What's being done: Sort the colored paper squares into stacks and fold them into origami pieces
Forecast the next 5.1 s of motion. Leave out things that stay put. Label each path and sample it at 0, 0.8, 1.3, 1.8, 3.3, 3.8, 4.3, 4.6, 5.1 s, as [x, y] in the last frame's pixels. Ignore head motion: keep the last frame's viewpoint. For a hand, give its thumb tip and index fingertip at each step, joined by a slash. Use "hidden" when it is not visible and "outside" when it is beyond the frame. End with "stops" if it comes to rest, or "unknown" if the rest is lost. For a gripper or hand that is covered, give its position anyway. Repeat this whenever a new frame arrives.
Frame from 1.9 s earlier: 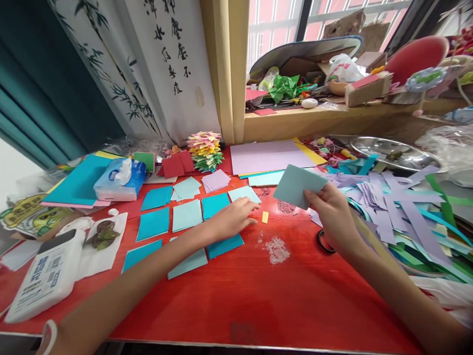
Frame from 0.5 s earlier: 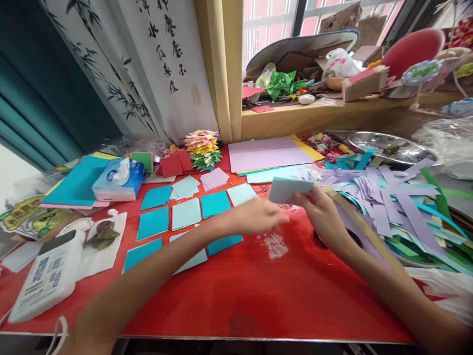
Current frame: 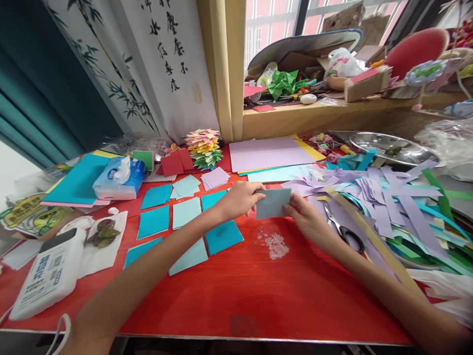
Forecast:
large pale blue paper stack: [273, 203] [257, 225] stops
left hand: [265, 198]/[267, 201] [219, 183]/[219, 180] [212, 181]/[220, 175] [215, 178]/[215, 181] [217, 181]/[218, 177] stops
right hand: [283, 205]/[280, 205] [271, 213]/[268, 204] [228, 175]/[227, 176] [222, 170]/[222, 172] [227, 171]/[225, 173] stops

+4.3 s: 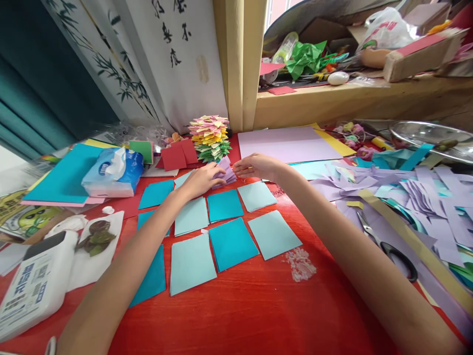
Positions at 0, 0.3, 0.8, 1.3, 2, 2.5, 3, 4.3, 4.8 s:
bunch of lilac paper squares: [226, 170] [225, 169] [225, 169] [224, 169] [223, 168] [221, 167] [224, 147] [226, 139] [226, 139]
left hand: [227, 181]/[226, 175] [226, 181]/[226, 175] [226, 181]/[227, 176] [225, 179]/[226, 176] [226, 181]/[227, 174] [212, 167]/[221, 166] [217, 147]/[210, 129] [210, 141]/[204, 151] [213, 142]/[201, 152]
right hand: [237, 166]/[238, 167] [237, 166]/[237, 167] [236, 165]/[236, 166] [231, 172]/[232, 174] [227, 174]/[231, 168] [227, 173]/[232, 169] [233, 143]/[237, 151] [239, 135]/[237, 137] [242, 135]/[238, 141]

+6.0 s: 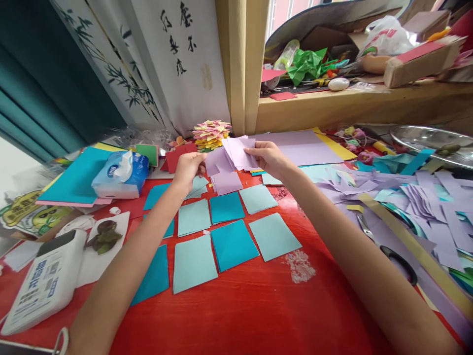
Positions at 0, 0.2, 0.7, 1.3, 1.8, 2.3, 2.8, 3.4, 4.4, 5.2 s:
large pale blue paper stack: [274, 237] [274, 237] [274, 237] [274, 237] [274, 237] [274, 237] [274, 237] [274, 237] [290, 195] hidden
bunch of lilac paper squares: [236, 154] [240, 154] [236, 155] [234, 154] [250, 152] [292, 214] [293, 211] [279, 241] [290, 214] [289, 222]
left hand: [209, 157]/[207, 163] [213, 172]/[213, 174] [219, 158]/[219, 153] [220, 154]/[216, 146] [241, 159]/[244, 150] [277, 207]/[289, 199] [285, 201]/[292, 206] [272, 242]/[263, 226] [279, 210]/[276, 205] [287, 199]/[277, 210]
right hand: [245, 150]/[245, 150] [248, 151]/[248, 150] [246, 150]/[244, 147] [246, 148]/[245, 145] [252, 155]/[246, 151] [296, 215]/[292, 205] [302, 210]/[298, 202] [289, 240]/[279, 218] [304, 217]/[305, 219] [302, 220]/[297, 216]

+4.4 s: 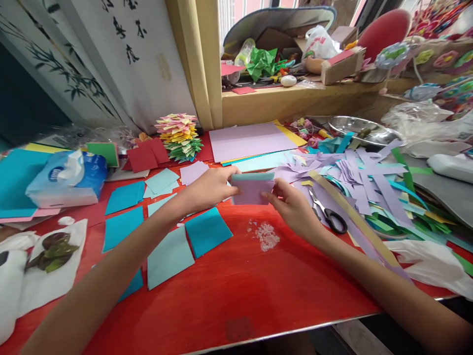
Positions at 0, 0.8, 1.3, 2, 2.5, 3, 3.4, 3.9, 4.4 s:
small pale blue and lilac paper stack: [229, 187] [229, 187] [229, 187] [243, 177] [238, 184] [234, 185] [229, 191] stops
bunch of lilac paper squares: [252, 192] [252, 199] [247, 222] stops
medium pale blue and lilac paper stack: [159, 206] [159, 206] [159, 206] [159, 206] [159, 206] [159, 206] [159, 206] [163, 215] [212, 209]
left hand: [243, 190]/[241, 188] [248, 179]/[242, 192] [226, 190]/[220, 180] [223, 178]/[232, 180] [229, 178]/[234, 172] [224, 179]/[229, 176] [190, 173]/[192, 172] [169, 214]/[164, 207] [214, 218]/[214, 220]
right hand: [265, 194]/[266, 196] [264, 197]/[260, 195] [261, 211]/[256, 188] [245, 169]/[241, 169] [246, 177]/[241, 173] [245, 183]/[238, 182] [243, 188]/[239, 174] [243, 189]/[241, 176] [225, 188]/[224, 203]

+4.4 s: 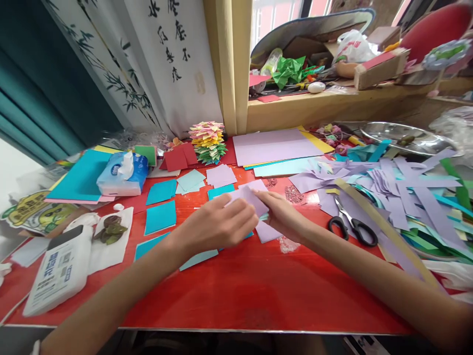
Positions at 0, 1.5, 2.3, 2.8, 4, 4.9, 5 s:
stack of small lilac paper squares: [221, 176] [221, 176] [221, 176] [221, 176] [219, 175] [223, 163] [223, 162]
medium pale blue and lilac paper stack: [248, 202] [193, 202] stops
large pale blue and lilac paper stack: [200, 258] [199, 249] [179, 214] [197, 235] [196, 243] stops
left hand: [242, 213]/[241, 215] [203, 244]/[195, 231] [180, 220]/[183, 205] [202, 254]/[206, 239] [217, 179]/[214, 169] [220, 164]/[222, 151] [219, 164]/[220, 150]
right hand: [253, 188]/[250, 201] [248, 217]/[238, 217] [246, 221]/[238, 221] [244, 230]/[236, 231] [224, 175]/[225, 173] [226, 164]/[227, 152] [227, 164]/[227, 152]

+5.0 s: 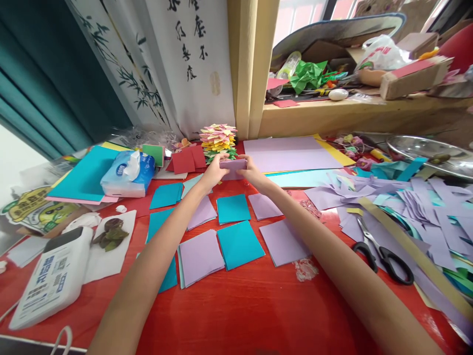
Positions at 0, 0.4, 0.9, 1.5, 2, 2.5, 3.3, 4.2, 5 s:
stack of small lilac paper squares: [234, 169] [233, 169] [227, 162] [242, 156] [244, 157] [262, 153] [258, 172] [260, 172] [263, 169]
single lilac paper square: hidden hidden hidden hidden hidden [232, 180] [241, 185] stops
left hand: [229, 171]/[231, 156] [230, 170]/[231, 157] [223, 162]/[224, 154] [232, 159]/[232, 147] [224, 156]/[226, 150] [223, 174]/[223, 173] [250, 170]/[248, 162] [250, 160]/[248, 166] [228, 166]/[228, 168]
right hand: [238, 171]/[239, 158] [239, 173]/[237, 163] [251, 175]/[248, 162] [245, 160]/[242, 158] [249, 155]/[248, 157] [267, 152]/[262, 151] [261, 174]/[255, 168] [262, 173]/[256, 172] [265, 171]/[263, 169]

